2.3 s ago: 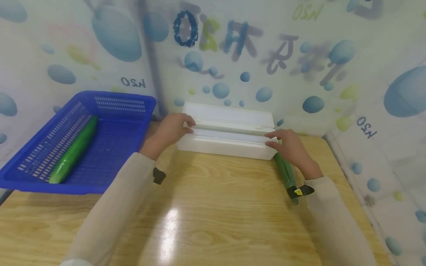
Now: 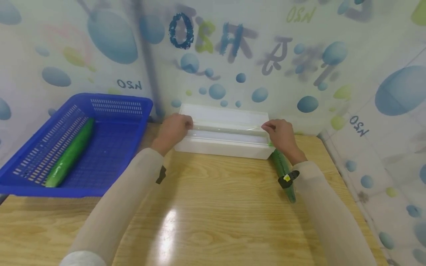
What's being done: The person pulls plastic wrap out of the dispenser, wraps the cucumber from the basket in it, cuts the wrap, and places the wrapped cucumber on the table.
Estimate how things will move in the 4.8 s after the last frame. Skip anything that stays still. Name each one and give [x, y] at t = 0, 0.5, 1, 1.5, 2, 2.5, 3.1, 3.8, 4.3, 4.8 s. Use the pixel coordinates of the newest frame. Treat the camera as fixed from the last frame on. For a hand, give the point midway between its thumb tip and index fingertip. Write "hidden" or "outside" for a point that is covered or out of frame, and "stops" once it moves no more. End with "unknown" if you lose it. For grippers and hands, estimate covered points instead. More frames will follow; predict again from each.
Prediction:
clear plastic wrap sheet: [228, 131] [228, 128] [228, 125] [228, 119] [229, 113] [230, 107] [230, 101] [230, 102] [225, 145] [222, 174]
left hand: [186, 127] [184, 120] [181, 112] [182, 100] [181, 88] [178, 74] [177, 57] [170, 55] [155, 135] [156, 196]
right hand: [260, 127] [263, 123] [265, 116] [270, 108] [277, 97] [283, 84] [290, 69] [302, 73] [302, 155] [285, 215]

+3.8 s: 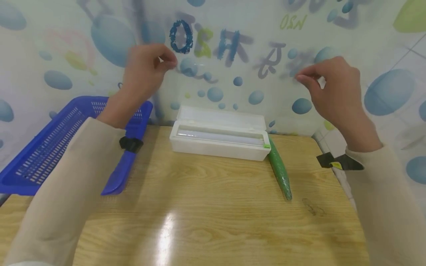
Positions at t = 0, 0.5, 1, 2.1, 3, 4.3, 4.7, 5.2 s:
clear plastic wrap sheet: [229, 103] [226, 142] [223, 171] [217, 182] stops
left hand: [172, 59] [159, 134] [159, 193] [166, 213] [161, 220] [82, 110] [79, 119] unknown
right hand: [296, 76] [297, 151] [282, 208] [252, 219] [253, 224] stops

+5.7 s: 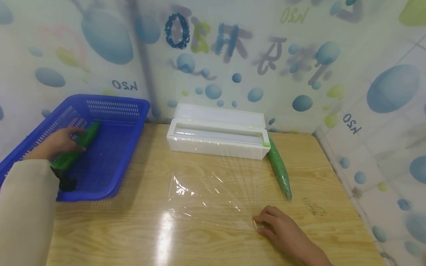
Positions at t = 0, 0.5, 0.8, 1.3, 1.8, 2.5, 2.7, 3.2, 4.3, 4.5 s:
green cucumber: [75, 151] [86, 153] [86, 153] [86, 149] [87, 135] [111, 111] [126, 114] [166, 133] [221, 177] [222, 181]
left hand: [80, 142] [88, 148] [88, 149] [91, 142] [94, 129] [119, 108] [133, 112] [170, 133] [223, 180] [225, 185]

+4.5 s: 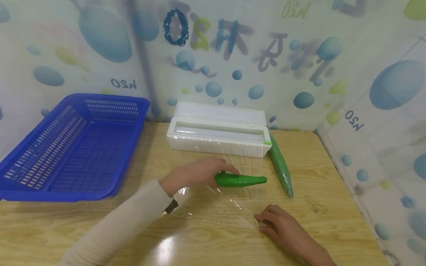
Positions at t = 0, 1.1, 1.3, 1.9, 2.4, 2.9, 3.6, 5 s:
green cucumber: [222, 180] [219, 192] stops
clear plastic wrap sheet: [216, 191] [218, 186] [218, 186] [217, 185] [216, 184] [216, 184] [216, 182] [216, 172]
left hand: [225, 184] [219, 195] [219, 197] [212, 193] [170, 205] [170, 211] [172, 194] [177, 177]
right hand: [253, 222] [253, 223] [253, 222] [253, 223] [254, 228] [255, 229] [253, 227] [253, 191]

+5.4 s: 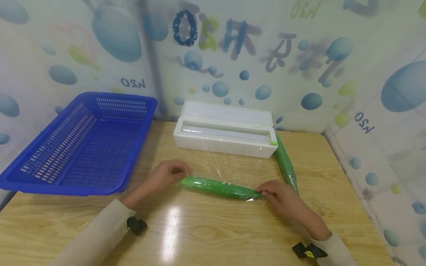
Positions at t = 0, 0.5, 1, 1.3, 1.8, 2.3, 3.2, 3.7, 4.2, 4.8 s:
green cucumber: [221, 189] [221, 187] [221, 177] [221, 174] [222, 172] [223, 167] [223, 161] [223, 159] [223, 158] [223, 155]
clear plastic wrap sheet: [222, 171] [224, 171] [225, 164] [226, 160] [225, 157] [226, 153] [225, 150] [224, 150] stops
left hand: [185, 174] [184, 174] [184, 174] [183, 171] [184, 168] [183, 162] [183, 155] [182, 155] [181, 155] [179, 157]
right hand: [255, 193] [253, 193] [254, 185] [254, 183] [256, 181] [256, 175] [258, 167] [258, 163] stops

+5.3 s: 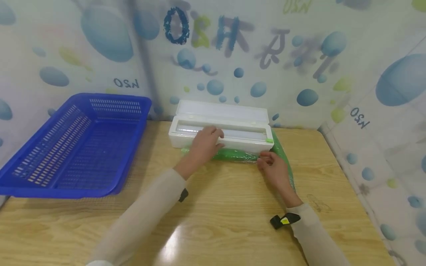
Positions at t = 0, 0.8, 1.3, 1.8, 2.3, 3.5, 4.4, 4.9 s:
small green slide cutter: [269, 140] [269, 140] [269, 140] [270, 141] [269, 140] [266, 139] [257, 139] [256, 139]
left hand: [219, 142] [228, 140] [251, 135] [265, 141] [263, 141] [259, 141] [251, 139] [250, 139]
right hand: [257, 157] [261, 141] stops

